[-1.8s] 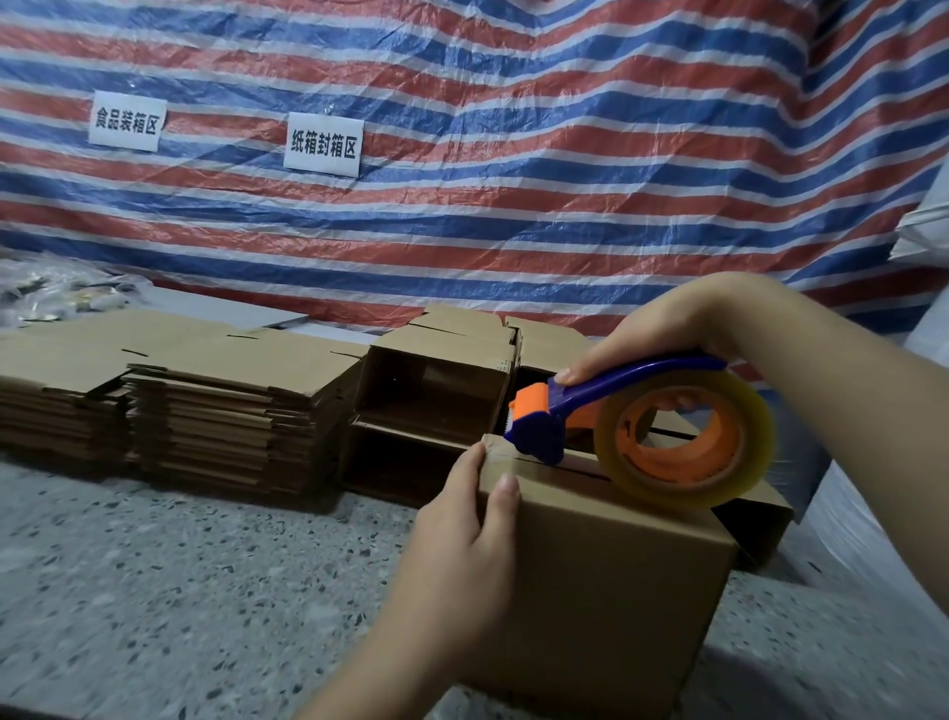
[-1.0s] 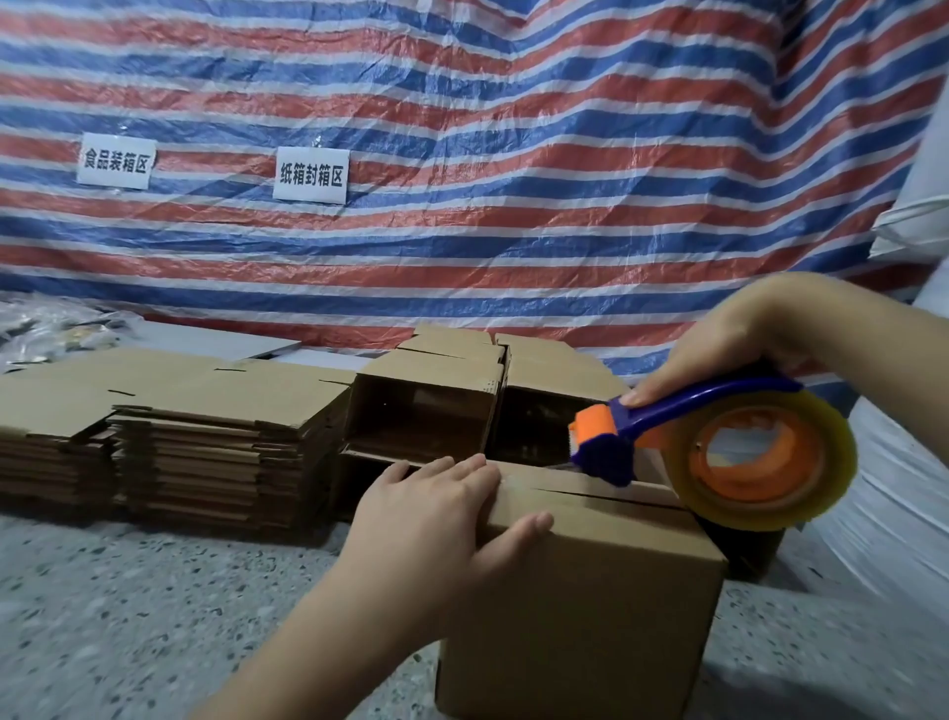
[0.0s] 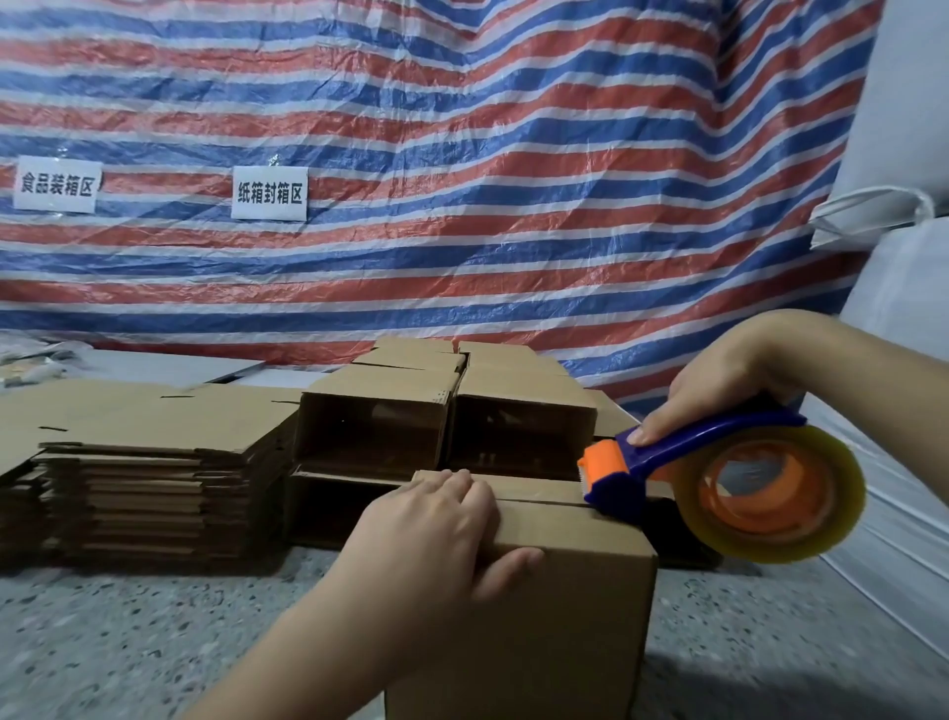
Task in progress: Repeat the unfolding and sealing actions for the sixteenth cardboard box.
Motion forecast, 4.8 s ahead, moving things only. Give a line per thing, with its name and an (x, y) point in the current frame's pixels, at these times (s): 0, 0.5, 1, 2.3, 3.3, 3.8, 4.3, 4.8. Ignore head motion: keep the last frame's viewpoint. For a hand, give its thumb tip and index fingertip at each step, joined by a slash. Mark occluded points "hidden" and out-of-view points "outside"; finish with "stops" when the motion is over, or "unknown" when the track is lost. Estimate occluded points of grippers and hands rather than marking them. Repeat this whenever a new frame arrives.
blue and orange tape dispenser: (730, 478) (739, 489) (786, 515) (721, 605) (770, 629) stops
brown cardboard box: (526, 601) (521, 607) (512, 598) (513, 596) (499, 591) (505, 586) (683, 295) (652, 304)
left hand: (545, 550)/(498, 505) (604, 566)/(554, 477) (641, 580)/(553, 479) (695, 590)/(651, 486) (659, 528)/(635, 456) (365, 519)/(377, 511) (582, 255)/(584, 237) (610, 278)/(600, 278)
right hand: (640, 453)/(686, 457) (651, 452)/(693, 465) (683, 474)/(735, 498) (670, 598)/(725, 626) (691, 522)/(637, 524) (588, 581)/(598, 515) (795, 259)/(732, 288) (697, 284)/(677, 298)

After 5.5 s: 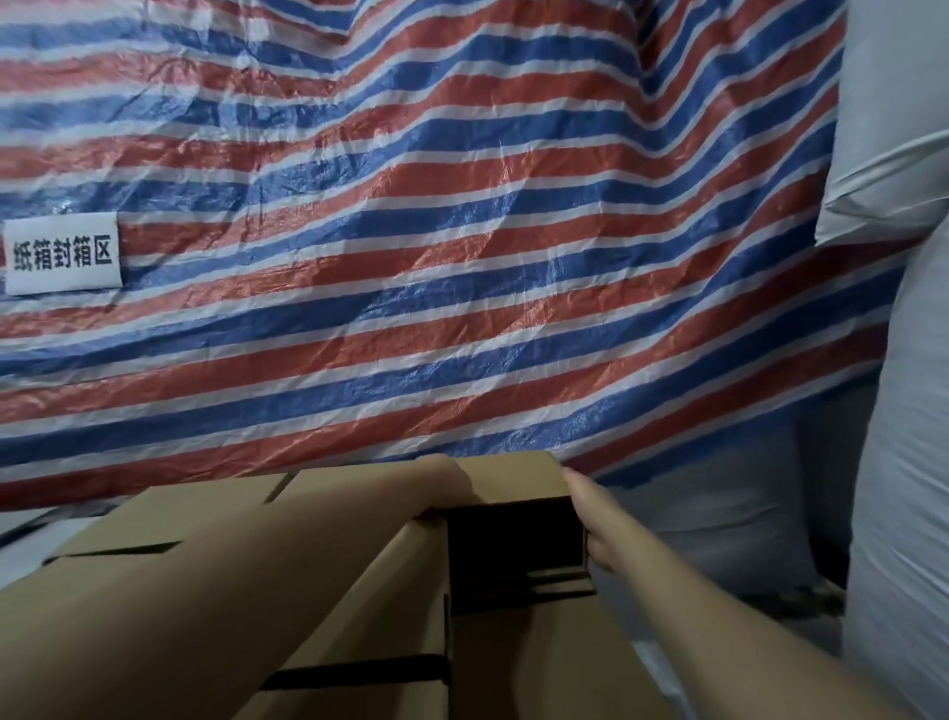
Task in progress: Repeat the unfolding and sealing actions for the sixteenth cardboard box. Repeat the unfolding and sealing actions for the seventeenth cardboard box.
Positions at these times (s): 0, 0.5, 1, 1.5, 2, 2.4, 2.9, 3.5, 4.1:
brown cardboard box: (507, 512) (503, 549) stops
left hand: (479, 506)/(454, 511) (308, 396)/(312, 437) unknown
right hand: (549, 463)/(537, 493) (595, 408)/(601, 449) unknown

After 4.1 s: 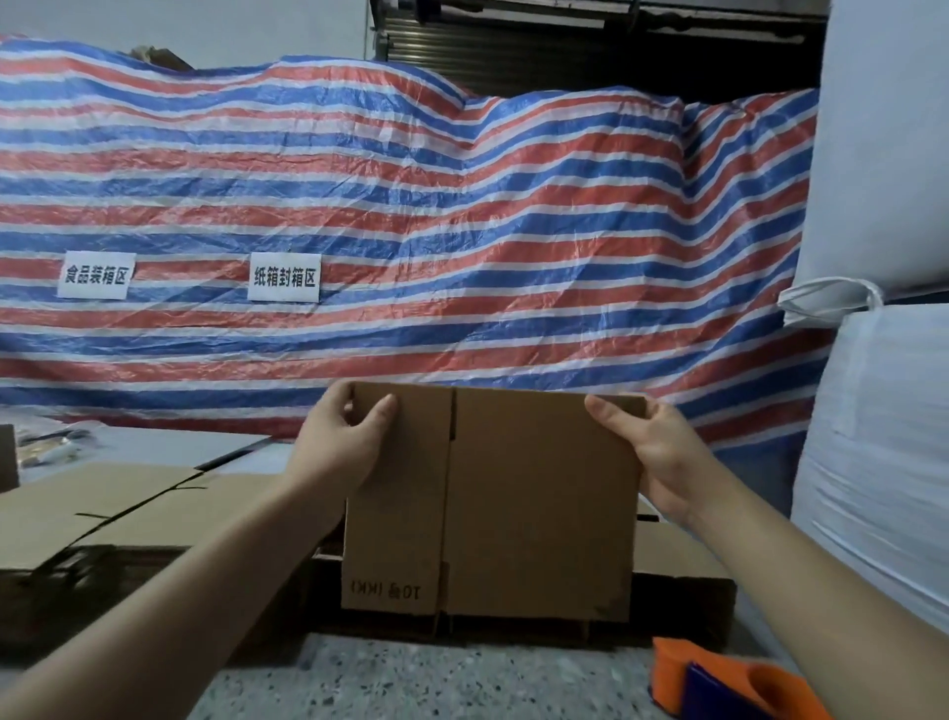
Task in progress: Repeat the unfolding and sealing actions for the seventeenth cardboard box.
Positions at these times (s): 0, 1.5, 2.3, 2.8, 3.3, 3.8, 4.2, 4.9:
brown cardboard box: (492, 505) (524, 661) (527, 652) (518, 651) (517, 659) (518, 660) (522, 663) (515, 679)
left hand: (393, 384)/(385, 383) (424, 505)/(422, 513) (432, 509)/(454, 502) (445, 536)/(466, 562) (439, 555)/(434, 536) (444, 550)/(456, 561) (416, 559)/(467, 552) (443, 569)/(450, 558)
right hand: (588, 397)/(578, 403) (608, 519)/(584, 563) (620, 543)/(567, 579) (626, 533)/(562, 573) (613, 543)/(565, 567) (595, 569)/(580, 605) (591, 568)/(577, 597) (607, 548)/(561, 559)

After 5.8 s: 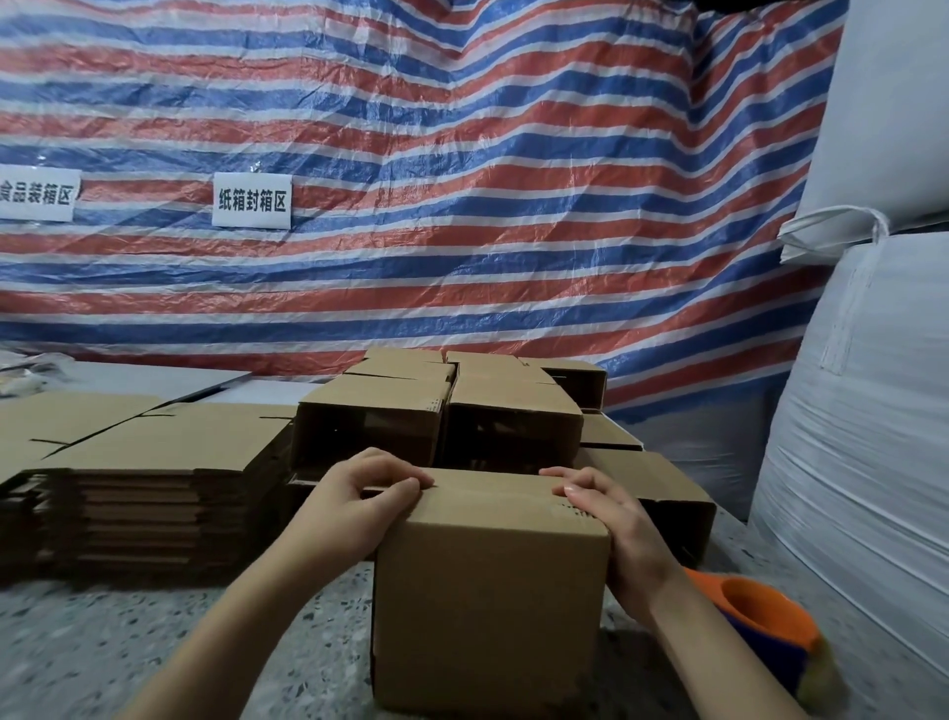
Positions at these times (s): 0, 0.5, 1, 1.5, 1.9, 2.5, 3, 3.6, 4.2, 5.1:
blue and orange tape dispenser: (756, 628) (756, 628) (712, 627) (696, 526) (576, 406) (537, 422) (536, 419) (594, 441) (580, 443) (562, 447)
left hand: (421, 472)/(440, 483) (548, 504)/(547, 474) (538, 504)/(547, 474) (537, 503)/(528, 445) (498, 439)/(518, 454) (438, 361)/(463, 401) (453, 400)/(466, 403) (407, 427)/(416, 427) (393, 422)/(393, 443) (393, 470)/(394, 496)
right hand: (563, 487)/(554, 503) (561, 484)/(539, 484) (649, 576)/(709, 607) (664, 496)/(703, 541) (557, 326)/(552, 379) (496, 352)/(515, 395) (496, 351)/(514, 391) (527, 387)/(562, 408) (502, 400)/(547, 413) (479, 423)/(529, 425)

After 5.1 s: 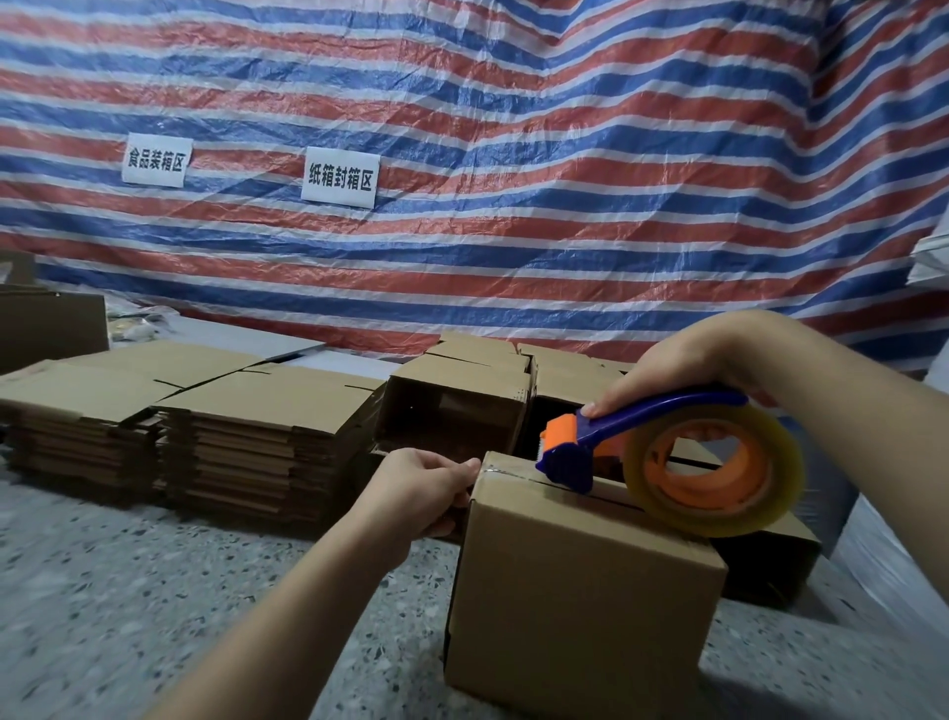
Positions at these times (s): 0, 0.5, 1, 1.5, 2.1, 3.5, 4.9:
blue and orange tape dispenser: (685, 457) (687, 457) (689, 458) (691, 457) (800, 498) outside (898, 671)
left hand: (483, 456)/(481, 481) (476, 453)/(477, 482) (509, 448)/(486, 426) (561, 505)/(530, 446) (613, 557)/(528, 488) (746, 607)/(704, 492) (741, 605)/(719, 499)
right hand: (587, 419)/(630, 429) (586, 419)/(628, 427) (588, 417)/(628, 430) (585, 417)/(628, 430) (694, 462)/(726, 477) (834, 492)/(871, 532) (679, 540)/(656, 538)

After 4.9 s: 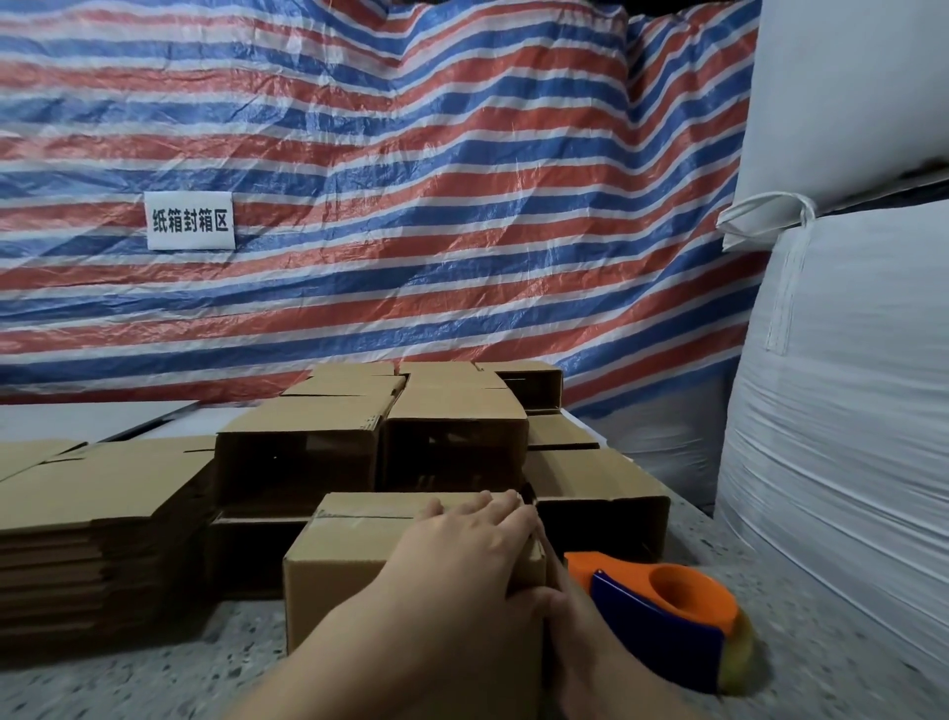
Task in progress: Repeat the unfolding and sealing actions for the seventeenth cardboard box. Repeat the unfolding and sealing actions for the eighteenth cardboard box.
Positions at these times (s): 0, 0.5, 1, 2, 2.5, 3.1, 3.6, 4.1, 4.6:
brown cardboard box: (415, 612) (425, 602) (435, 591) (558, 382) (584, 346) (553, 389) (554, 401) stops
left hand: (562, 588)/(544, 489) (502, 477)/(475, 407) (320, 513)/(323, 478) (462, 297)/(452, 303) (539, 308)/(525, 299) (524, 357)/(511, 366) (527, 365)/(506, 364) (445, 268)/(426, 305) (209, 392)/(206, 367)

